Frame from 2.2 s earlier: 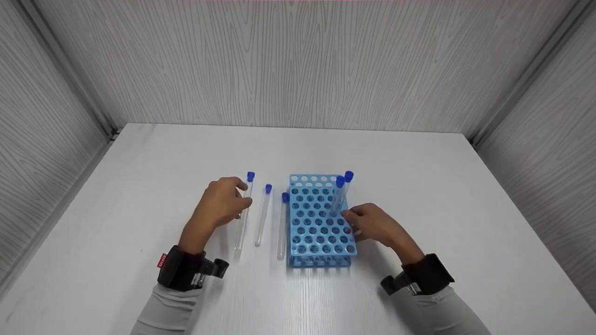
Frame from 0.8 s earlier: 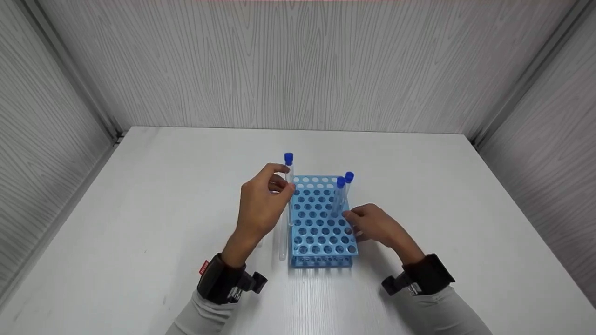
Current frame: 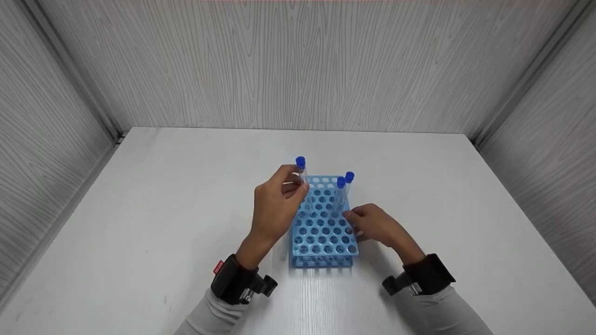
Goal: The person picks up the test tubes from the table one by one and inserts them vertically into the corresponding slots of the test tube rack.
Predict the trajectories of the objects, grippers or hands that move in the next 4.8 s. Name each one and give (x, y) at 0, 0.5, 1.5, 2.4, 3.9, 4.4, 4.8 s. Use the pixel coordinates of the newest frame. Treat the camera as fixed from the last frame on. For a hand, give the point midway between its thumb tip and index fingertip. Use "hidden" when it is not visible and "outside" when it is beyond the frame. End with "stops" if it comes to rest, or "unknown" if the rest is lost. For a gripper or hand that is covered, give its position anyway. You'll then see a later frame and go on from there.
clear test tube with blue cap: (305, 184) (311, 189) (314, 197) (315, 203) stops
left hand: (302, 173) (310, 177) (314, 185) (314, 192) (313, 193) (300, 186) (289, 182)

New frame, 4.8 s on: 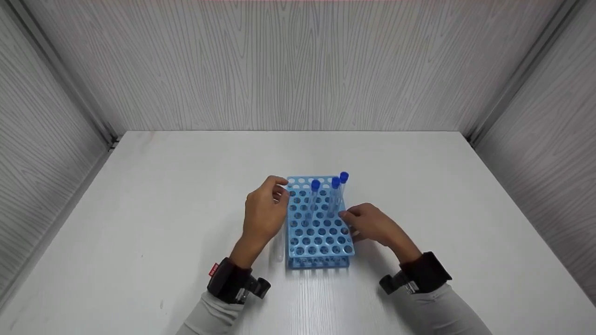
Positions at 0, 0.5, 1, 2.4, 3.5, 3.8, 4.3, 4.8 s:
clear test tube with blue cap: (261, 219) (261, 219) (261, 219) (261, 219) (267, 207) (274, 203) (281, 193) (284, 189)
left hand: (284, 183) (272, 187) (266, 192) (259, 208) (265, 196) (270, 194) (279, 185) (283, 180)

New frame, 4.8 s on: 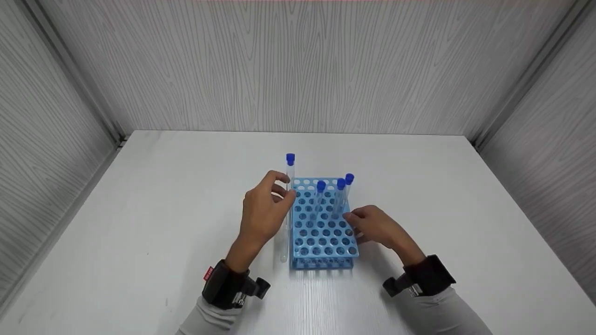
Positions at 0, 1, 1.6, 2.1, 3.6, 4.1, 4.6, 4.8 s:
clear test tube with blue cap: (291, 190) (299, 187) (304, 189) (306, 190) (304, 203) stops
left hand: (289, 181) (296, 180) (302, 181) (303, 181) (300, 199) stops

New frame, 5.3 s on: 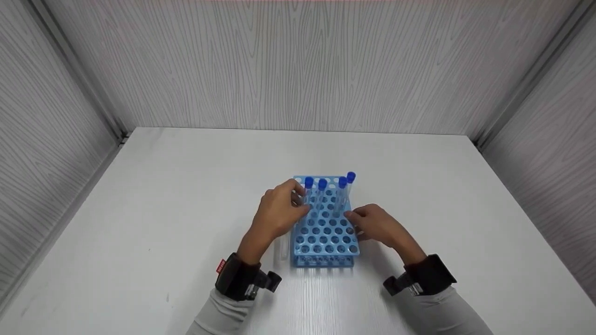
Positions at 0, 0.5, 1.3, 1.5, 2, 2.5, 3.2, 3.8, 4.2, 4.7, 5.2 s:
clear test tube with blue cap: (286, 228) (286, 228) (286, 228) (286, 228) (286, 228) (286, 227) (284, 229) (281, 225) (280, 217) (282, 197) (290, 185)
left hand: (304, 197) (295, 195) (284, 192) (284, 195) (284, 198) (284, 205) (283, 213) (281, 208) (280, 196) (281, 180) (288, 170)

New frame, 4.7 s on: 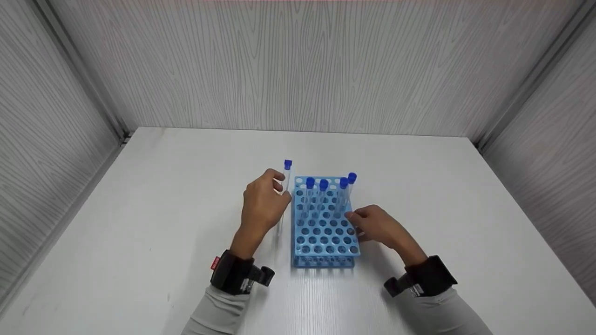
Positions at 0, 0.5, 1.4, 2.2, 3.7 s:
clear test tube with blue cap: (283, 197) (291, 186) (311, 195) (312, 204) (311, 213)
left hand: (282, 181) (289, 171) (309, 182) (312, 193) (310, 204)

